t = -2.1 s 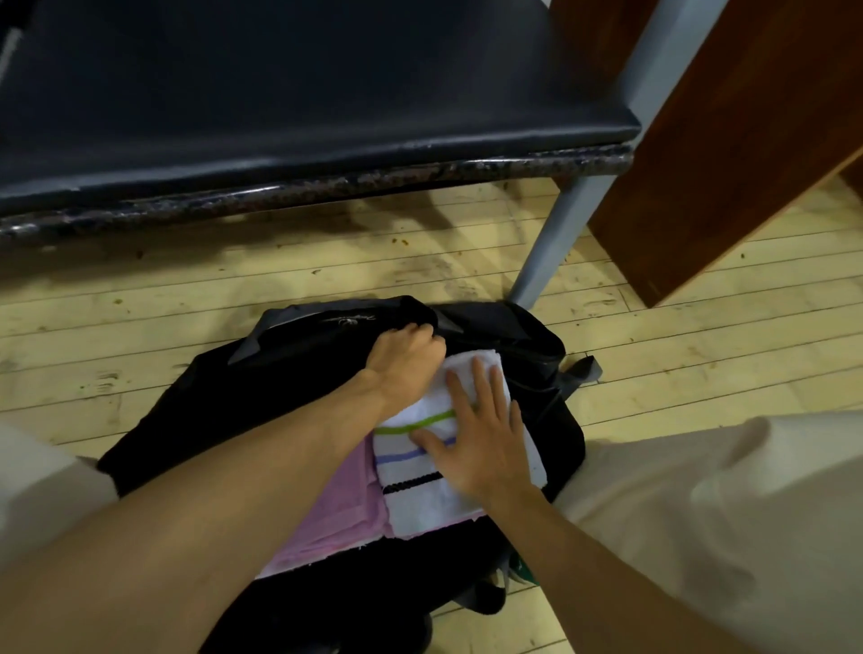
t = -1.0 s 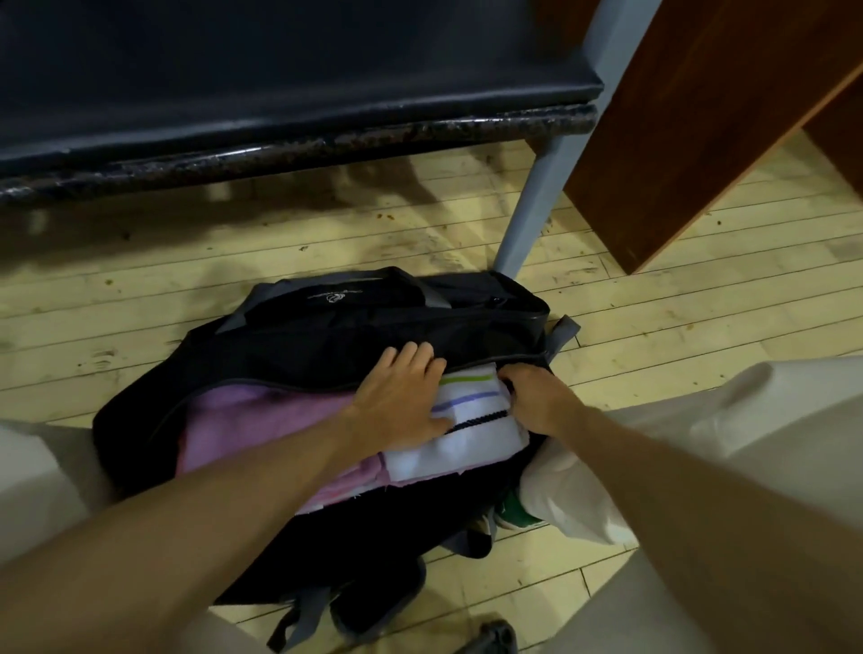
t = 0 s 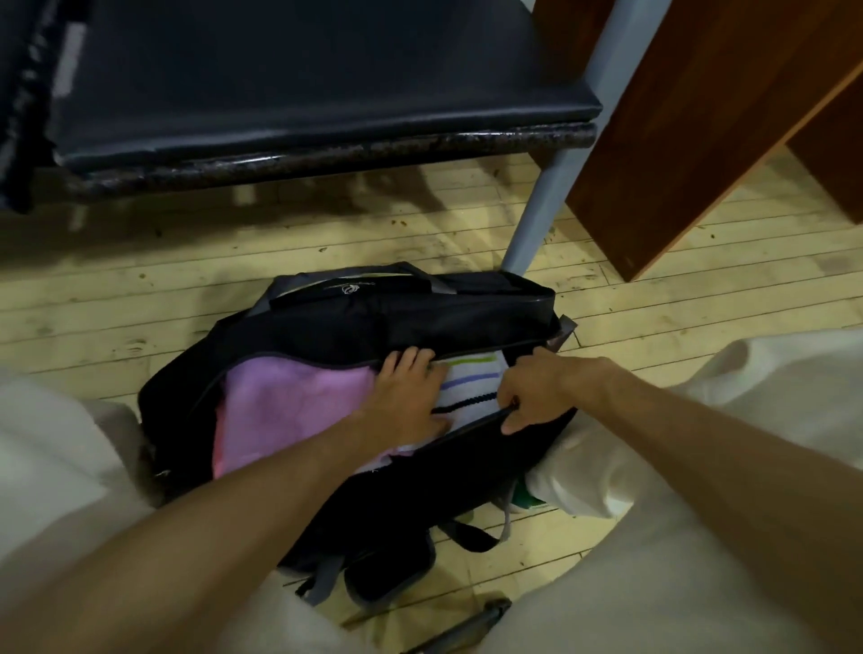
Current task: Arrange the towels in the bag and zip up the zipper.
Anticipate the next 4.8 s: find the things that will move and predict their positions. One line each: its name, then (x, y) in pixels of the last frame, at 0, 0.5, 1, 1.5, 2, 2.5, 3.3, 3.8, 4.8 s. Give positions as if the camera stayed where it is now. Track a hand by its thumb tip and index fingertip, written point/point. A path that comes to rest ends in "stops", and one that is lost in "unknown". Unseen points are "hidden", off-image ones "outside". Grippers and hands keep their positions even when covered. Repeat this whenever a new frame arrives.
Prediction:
white striped towel: (465, 391) (427, 386) (427, 386) (427, 386) (427, 386) (427, 386) (427, 386) (441, 371) (421, 385)
pink towel: (290, 411) (290, 411) (290, 411) (290, 411) (285, 404) (287, 403) (257, 413) (276, 389) (276, 389)
black duffel bag: (357, 415) (369, 418) (381, 414) (377, 406) (370, 403) stops
left hand: (451, 411)/(449, 360) (369, 436)/(402, 425) (283, 520)/(285, 505) (259, 436)/(260, 453) (254, 424)/(229, 397) (240, 465)/(252, 414) (251, 437)/(236, 376) (425, 403)/(382, 344) (391, 397)/(397, 346)
right hand: (498, 429)/(508, 416) (479, 441)/(459, 435) (495, 433)/(478, 428) (332, 372)/(354, 388) (309, 421)/(348, 398) (317, 432)/(338, 398) (301, 444)/(289, 376) (468, 401)/(488, 341) (428, 425)/(452, 350)

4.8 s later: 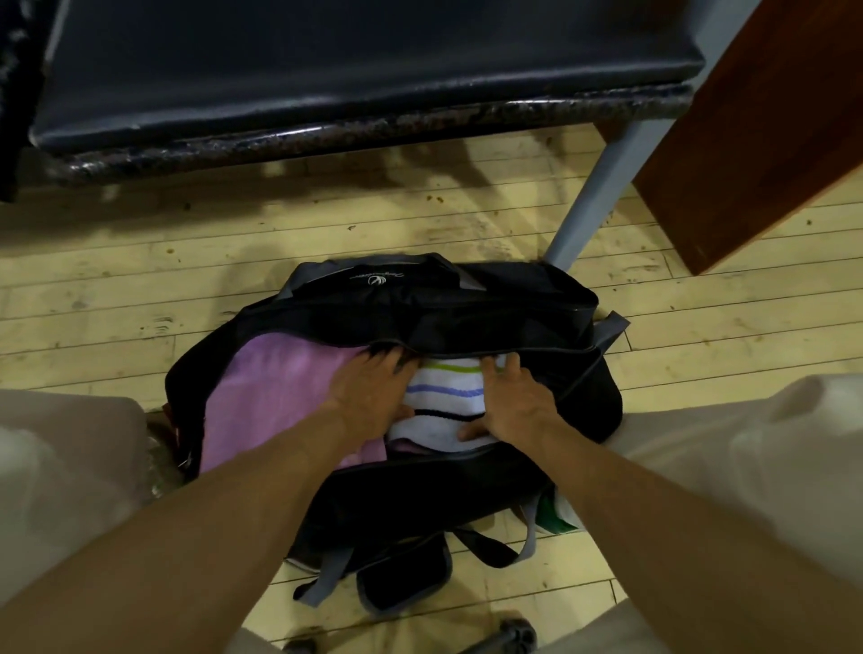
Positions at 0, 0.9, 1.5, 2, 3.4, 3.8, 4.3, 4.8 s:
white striped towel: (446, 402) (487, 400) (461, 378) stops
black duffel bag: (391, 411) (396, 407) (400, 434) (386, 442) (390, 413) (391, 408) (394, 389) (402, 389)
left hand: (415, 402)/(424, 345) (474, 394)/(481, 332) (252, 455)/(282, 455) (182, 511)/(189, 503) (302, 433)/(309, 354) (453, 361)/(463, 335) (550, 384)/(549, 342) (561, 384)/(546, 347)
right hand: (453, 436)/(485, 351) (562, 348)/(578, 344) (359, 495)/(360, 483) (331, 481)/(334, 493) (360, 366)/(350, 367) (564, 270)/(546, 269) (601, 346)/(599, 350) (585, 357)/(581, 348)

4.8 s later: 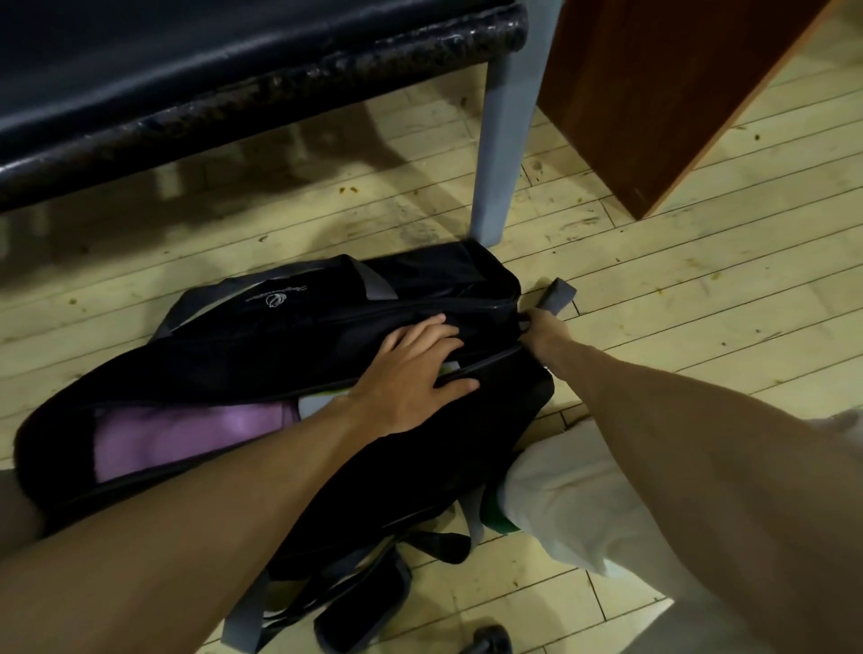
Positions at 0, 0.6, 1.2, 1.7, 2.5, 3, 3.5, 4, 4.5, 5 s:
black duffel bag: (297, 418) (286, 434) (294, 428) (297, 419) (296, 419) (298, 422) (308, 440) (263, 470) (269, 481) (249, 484)
left hand: (478, 377)/(465, 335) (522, 360)/(489, 317) (508, 332)/(526, 332) (522, 312)/(534, 335) (496, 323)/(500, 328) (507, 320)/(497, 338) (360, 367)/(348, 393) (352, 350)/(351, 380) (253, 398)/(223, 429) (82, 469)/(69, 493)
right hand: (522, 335)/(521, 324) (551, 312)/(566, 302) (543, 318)/(545, 322) (545, 318)/(528, 319) (512, 299)/(514, 332) (509, 306)/(517, 314) (516, 282)/(529, 293) (373, 374)/(371, 331) (399, 344)/(408, 341) (313, 380)/(308, 355)

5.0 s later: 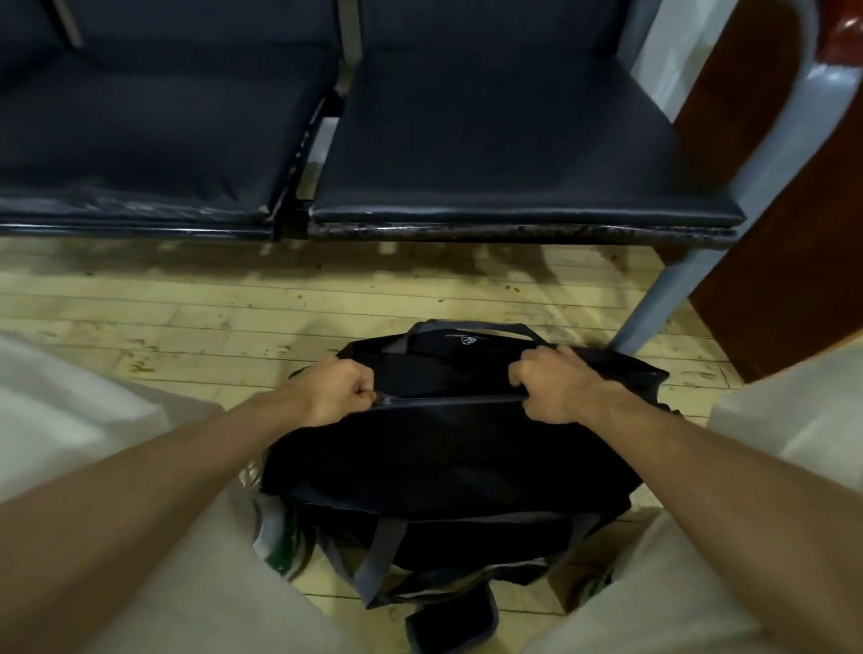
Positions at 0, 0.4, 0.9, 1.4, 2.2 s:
black duffel bag: (458, 452) (461, 442) (436, 442) (430, 439) (441, 446)
left hand: (369, 397)/(361, 407) (389, 385)/(381, 398) (293, 398)/(288, 413) (291, 394)/(287, 411) (292, 388)/(283, 384)
right hand: (522, 399)/(514, 383) (414, 412)/(415, 399) (411, 416)/(417, 404) (333, 414)/(335, 400) (358, 409)/(356, 396)

